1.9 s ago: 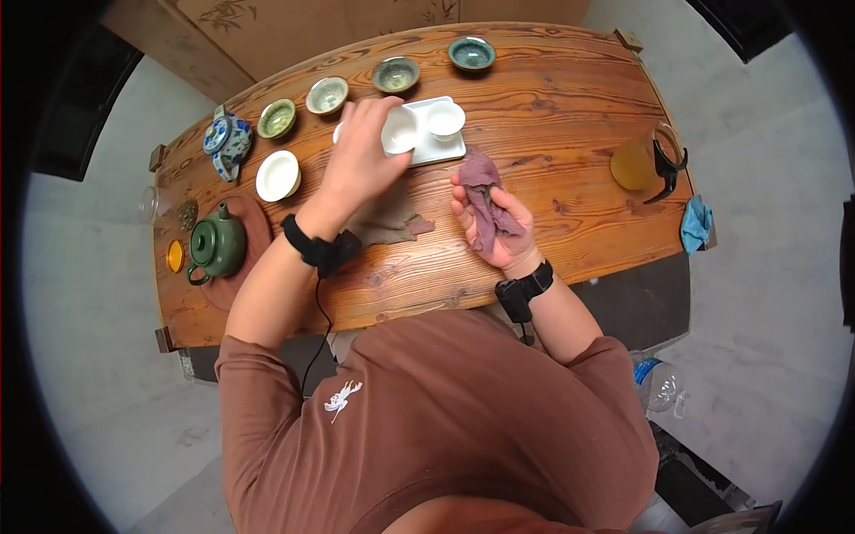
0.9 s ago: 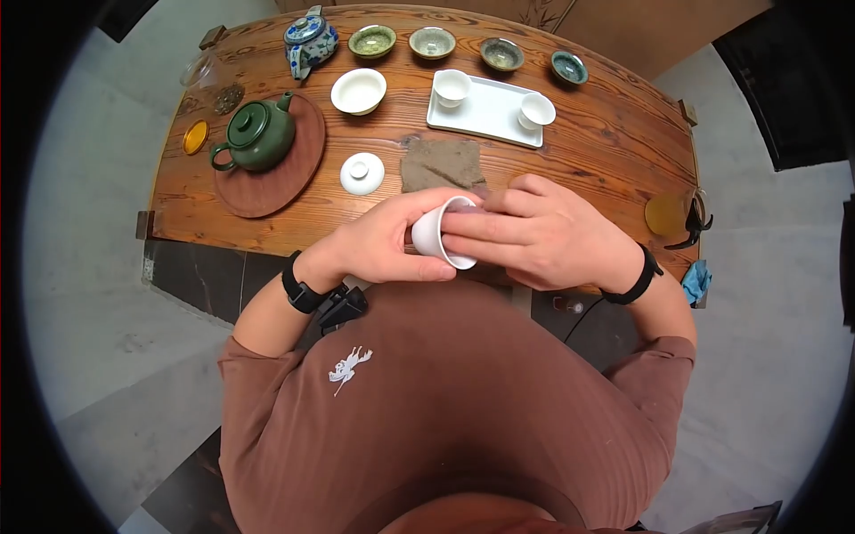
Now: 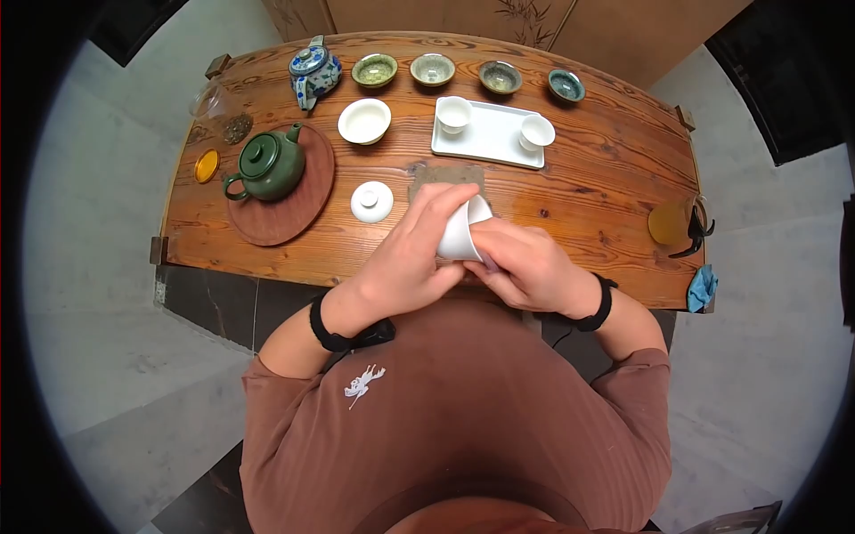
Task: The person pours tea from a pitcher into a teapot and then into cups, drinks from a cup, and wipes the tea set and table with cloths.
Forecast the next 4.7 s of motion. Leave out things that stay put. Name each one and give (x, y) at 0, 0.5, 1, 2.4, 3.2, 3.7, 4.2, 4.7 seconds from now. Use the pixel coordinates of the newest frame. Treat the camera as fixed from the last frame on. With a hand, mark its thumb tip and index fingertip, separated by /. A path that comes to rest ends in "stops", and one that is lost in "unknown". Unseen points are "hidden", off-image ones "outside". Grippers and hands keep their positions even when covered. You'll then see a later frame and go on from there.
small white teacup: (462, 231) (460, 229) (458, 253) (457, 224) (463, 218) (470, 228) (472, 232) (467, 218)
purple cloth: (492, 262) (490, 240) (488, 217) hidden (487, 276) (483, 259) (470, 287) (482, 275)
left hand: (462, 259)/(476, 186) (433, 216)/(471, 202) (437, 221)/(478, 219) (445, 203)/(470, 205) (469, 232)/(471, 186) (462, 203)/(479, 209) (466, 207)/(483, 211) (469, 222)/(473, 196)
right hand: (471, 261)/(459, 244) (483, 263)/(463, 243) (485, 271)/(461, 258) (471, 254)/(460, 241) (477, 250)/(456, 232) (468, 250)/(450, 232) (469, 262)/(457, 239) (481, 241)/(464, 237)

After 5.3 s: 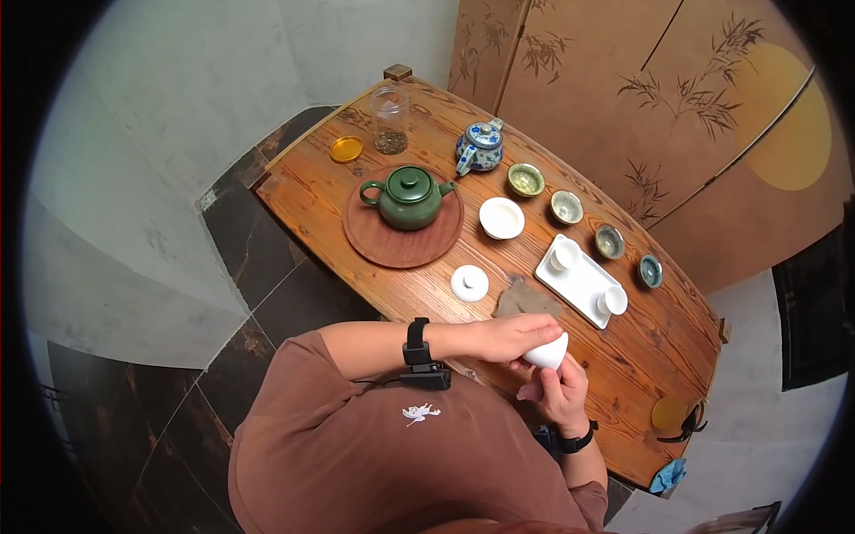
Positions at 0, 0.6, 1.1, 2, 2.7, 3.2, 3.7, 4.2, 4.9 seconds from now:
small white teacup: (546, 350) (549, 350) (551, 351) (559, 354) (550, 324) (587, 319) (600, 289) (612, 299) (601, 285)
purple cloth: (532, 387) (536, 389) (537, 392) (566, 397) (610, 351) (634, 354) stops
left hand: (559, 336)/(557, 338) (549, 365)/(559, 331) (553, 363)/(569, 332) (543, 375)/(575, 340) (544, 348)/(566, 288) (581, 334)/(611, 295) (596, 302)/(623, 271) (602, 312)/(633, 282) (596, 297)/(616, 268)
right hand: (544, 367)/(529, 359) (551, 368)/(534, 362) (550, 371)/(540, 357) (579, 361)/(556, 356) (630, 345)/(615, 332) (651, 352)/(643, 336) stops

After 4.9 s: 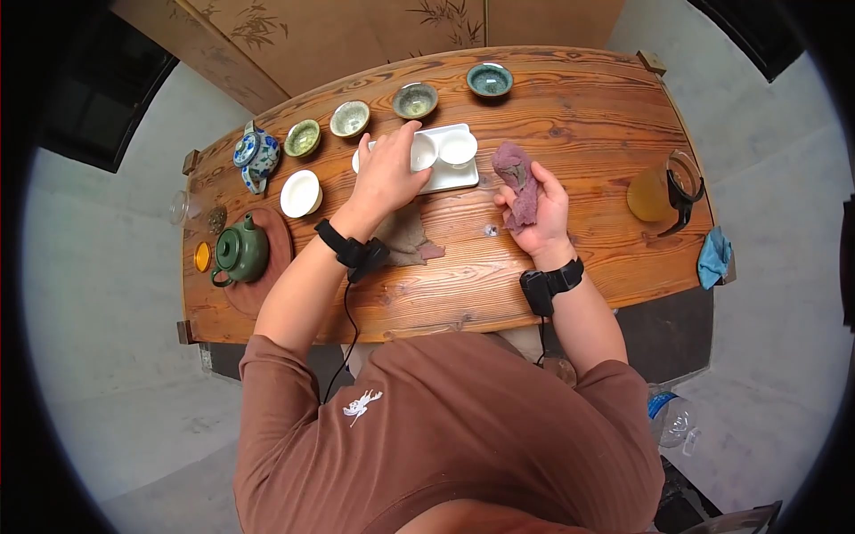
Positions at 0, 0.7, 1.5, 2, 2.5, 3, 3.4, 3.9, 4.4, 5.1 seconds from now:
small white teacup: (457, 150) (457, 150) (464, 150) (375, 261) (355, 303) (365, 295) (368, 297) (361, 286) (373, 295) (376, 293)
purple cloth: (517, 184) (514, 185) (513, 183) (500, 187) (448, 244) (378, 322) (387, 321) (386, 320) hidden hidden
left hand: (424, 170)/(416, 125) (421, 167)/(407, 123) (463, 166)/(458, 128) (388, 290)/(373, 231) (347, 313)/(370, 291) (359, 311)/(362, 280) (363, 324)/(368, 268) (345, 307)/(360, 265) (347, 299)/(380, 267) (365, 280)/(383, 268)
right hand: (537, 163)/(508, 156) (534, 164)/(506, 158) (533, 169)/(509, 152) (513, 174)/(496, 160) (390, 312)/(353, 306) (375, 340)/(353, 325) (379, 324)/(362, 315) (366, 340)/(346, 308) (389, 324)/(369, 313) (397, 318)/(380, 308)

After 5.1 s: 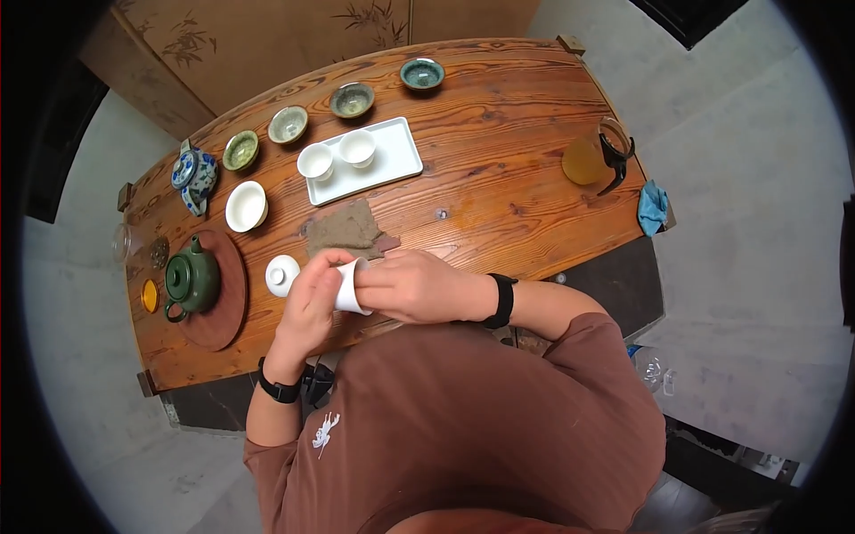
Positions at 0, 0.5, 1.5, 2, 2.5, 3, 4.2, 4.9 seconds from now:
small white teacup: (349, 287) (356, 275) (375, 273) (379, 268) (375, 270) (373, 277) (405, 133) (401, 138)
purple cloth: hidden hidden (410, 283) (418, 289) (408, 292) (409, 292) (504, 167) (490, 172)
left hand: (340, 271)/(351, 260) (356, 293)/(365, 263) (380, 302)/(363, 239) (378, 287)/(366, 235) (375, 289)/(369, 244) (381, 298)/(374, 250) (404, 150)/(410, 97) (414, 146)/(411, 95)
right hand: (375, 307)/(358, 299) (377, 300)/(368, 293) (393, 304)/(380, 294) (393, 293)/(372, 281) (395, 300)/(369, 289) (395, 309)/(377, 299) (519, 151)/(499, 145) (504, 153)/(477, 144)

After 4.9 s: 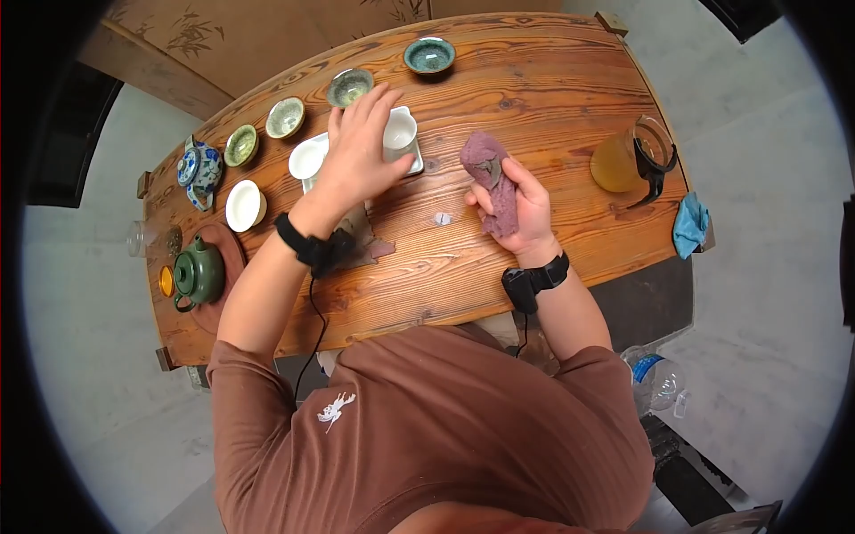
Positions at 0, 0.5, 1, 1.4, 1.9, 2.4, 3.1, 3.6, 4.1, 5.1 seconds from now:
purple cloth: (490, 182) (391, 265) (344, 306) (401, 233) (406, 225) (406, 224) (385, 236) (244, 332) (256, 325) (275, 314)
blue patterned teapot lid: (188, 166) (188, 166) (188, 166) (188, 166) (192, 161) (199, 157) (222, 223) (289, 273) (295, 279) (287, 272)
left hand: (404, 147)/(396, 89) (383, 275)/(373, 256) (331, 306)/(326, 292) (267, 288)/(263, 281) (179, 170)/(171, 165) (185, 157)/(180, 159) (173, 245)/(183, 229) (236, 294)/(250, 278) (241, 299)/(255, 276) (235, 298)/(243, 283)
right hand: (508, 159)/(477, 147) (401, 260)/(385, 253) (351, 289)/(340, 280) (406, 210)/(387, 201) (419, 205)/(397, 190) (421, 202)/(396, 186) (400, 207)/(370, 207) (274, 350)/(242, 345) (282, 332)/(251, 328) (288, 320)/(269, 312)

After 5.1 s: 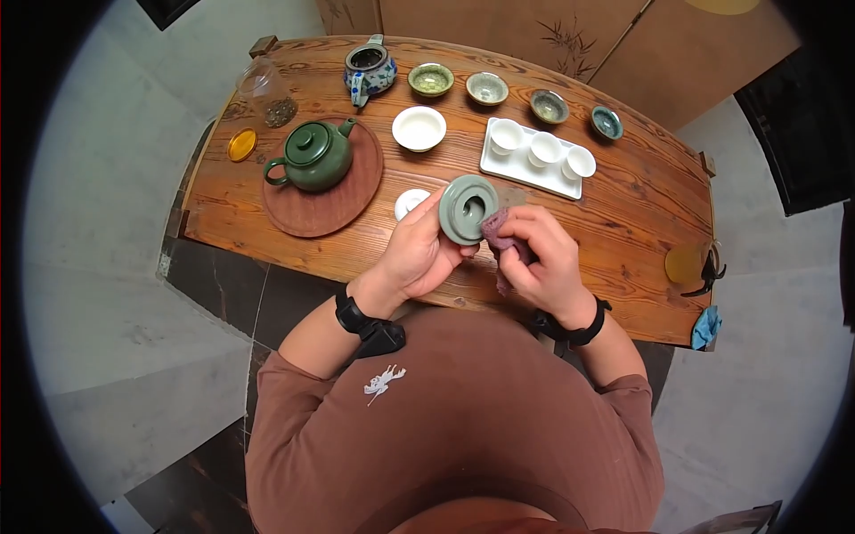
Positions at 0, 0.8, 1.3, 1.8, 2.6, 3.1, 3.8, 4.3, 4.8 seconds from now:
purple cloth: (502, 235) (503, 218) (476, 235) (492, 228) (502, 235) (474, 227) (583, 224) (578, 228) (574, 226)
blue patterned teapot lid: (469, 210) (469, 225) (466, 207) (468, 215) (461, 219) (487, 198) (387, 48) (380, 51) (379, 55)
left hand: (447, 197)/(474, 190) (452, 205)/(476, 196) (446, 192)/(467, 186) (449, 203)/(469, 200) (447, 202)/(469, 198) (465, 197)/(477, 189) (380, 43)/(372, 40) (371, 46)/(362, 44) (372, 50)/(361, 47)
right hand: (507, 247)/(502, 230) (507, 216)/(504, 201) (486, 250)/(481, 236) (497, 243)/(494, 228) (511, 225)/(502, 213) (486, 238)/(482, 229) (591, 211)/(586, 193) (586, 219)/(582, 203) (582, 217)/(576, 200)

